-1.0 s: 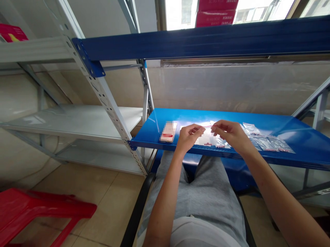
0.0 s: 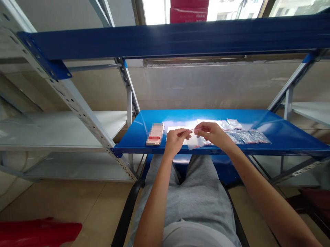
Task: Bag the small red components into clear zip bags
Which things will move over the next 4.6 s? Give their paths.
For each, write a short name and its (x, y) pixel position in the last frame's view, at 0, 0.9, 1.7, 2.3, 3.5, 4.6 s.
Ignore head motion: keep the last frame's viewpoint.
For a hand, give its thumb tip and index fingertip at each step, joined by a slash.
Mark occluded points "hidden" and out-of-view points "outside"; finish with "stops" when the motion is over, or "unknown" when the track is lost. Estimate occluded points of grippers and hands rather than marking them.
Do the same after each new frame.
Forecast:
clear zip bag with red components: (195, 140) (254, 130) (250, 123) (248, 124) stops
left hand: (191, 130)/(192, 132) (246, 130)/(245, 127) (240, 116)/(246, 116) (155, 132)/(157, 130) (207, 148)/(207, 144) (202, 141)/(203, 142)
right hand: (194, 132)/(195, 133) (255, 133)/(255, 130) (254, 122)/(252, 124) (217, 129)/(214, 128) (211, 140)/(207, 138) (207, 139)/(209, 137)

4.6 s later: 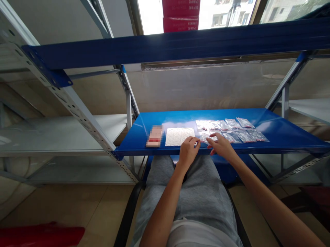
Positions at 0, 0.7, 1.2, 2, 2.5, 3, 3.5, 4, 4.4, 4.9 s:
small clear zip bag: (204, 139) (190, 133) (195, 141) (191, 137) (191, 139) (189, 137) (193, 137) (200, 134) (199, 135) (193, 137)
bunch of small red components: hidden (192, 140) (199, 148) (192, 142) hidden hidden hidden hidden hidden hidden
left hand: (200, 142)/(201, 142) (188, 126)/(190, 123) (186, 131)/(191, 132) (192, 135)/(190, 137) (194, 137)/(192, 139) (192, 134)/(190, 136) (192, 131)/(193, 136) (188, 143)/(190, 142) (189, 137)/(191, 137) (193, 136)/(196, 138)
right hand: (205, 139)/(207, 138) (194, 137)/(195, 118) (200, 144)/(194, 141) (197, 133)/(196, 136) (189, 132)/(192, 138) (190, 133)/(190, 137) (194, 134)/(196, 140) (200, 132)/(202, 135) (198, 135)/(201, 136) (195, 137)/(194, 136)

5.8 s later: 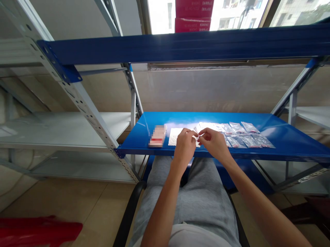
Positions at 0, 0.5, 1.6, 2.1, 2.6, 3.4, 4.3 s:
small clear zip bag: (197, 137) (192, 137) (189, 138) (187, 139) (183, 132) (173, 125) (174, 125)
left hand: (190, 138)/(199, 137) (190, 133)/(191, 133) (188, 138)/(189, 131) (185, 140)/(188, 132) (174, 132)/(174, 125) (181, 133)/(173, 125) (181, 132)/(174, 125)
right hand: (201, 138)/(199, 137) (202, 131)/(202, 129) (196, 135)/(197, 138) (192, 140)/(193, 140) (186, 129)/(192, 128) (177, 131)/(179, 127) (177, 127)/(179, 125)

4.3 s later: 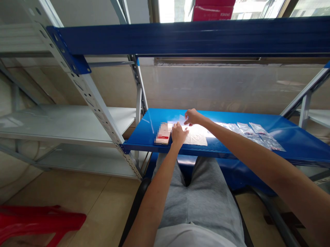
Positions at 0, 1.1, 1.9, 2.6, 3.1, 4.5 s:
small clear zip bag: (180, 123) (183, 123) (183, 123) (182, 123) (185, 119) (192, 118)
left hand: (187, 130)/(180, 123) (188, 130)/(180, 123) (188, 130)/(180, 123) (188, 130)/(180, 122) (188, 129)/(179, 119) (188, 122)/(187, 125)
right hand: (184, 125)/(186, 123) (186, 122)/(189, 121) (189, 120)/(188, 122) (187, 121)/(186, 120) (191, 118)/(189, 119) (192, 123)/(197, 122)

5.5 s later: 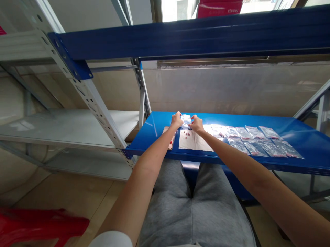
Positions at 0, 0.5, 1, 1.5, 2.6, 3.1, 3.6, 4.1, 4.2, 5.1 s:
small clear zip bag: (209, 129) (209, 129) (224, 130) (230, 129) (244, 147) (236, 149) (232, 149) (230, 147) (233, 147) (228, 148)
left hand: (185, 117)/(183, 115) (188, 123)/(189, 123) (219, 131)/(219, 126) (214, 129)/(217, 122) (219, 136)/(218, 136) (213, 136)/(216, 141) (210, 138)/(212, 143) (211, 140)/(212, 145) (214, 140)/(213, 145) (207, 143)/(215, 142)
right hand: (189, 125)/(190, 121) (197, 124)/(195, 125) (224, 133)/(221, 134) (226, 128)/(224, 124) (218, 139)/(220, 141) (213, 143)/(216, 145) (214, 143)/(218, 144) (219, 137)/(223, 139) (219, 137)/(223, 138) (217, 138)/(220, 140)

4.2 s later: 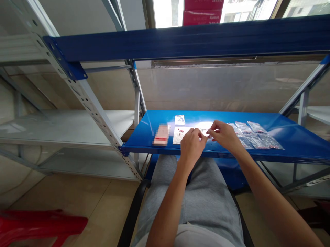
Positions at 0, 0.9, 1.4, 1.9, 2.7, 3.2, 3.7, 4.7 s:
small clear zip bag: (206, 135) (203, 136) (199, 131) (193, 136) (192, 127) (188, 125) stops
left hand: (203, 135)/(202, 139) (197, 137)/(204, 137) (194, 131)/(199, 127) (186, 134)/(190, 128) (183, 127)/(182, 116) (191, 134)/(187, 120) stops
right hand: (208, 132)/(211, 133) (206, 133)/(209, 135) (205, 128)/(204, 129) (201, 136)/(199, 135) (198, 127)/(201, 126) (190, 126)/(192, 123) (185, 127)/(187, 123) (187, 123)/(191, 122)

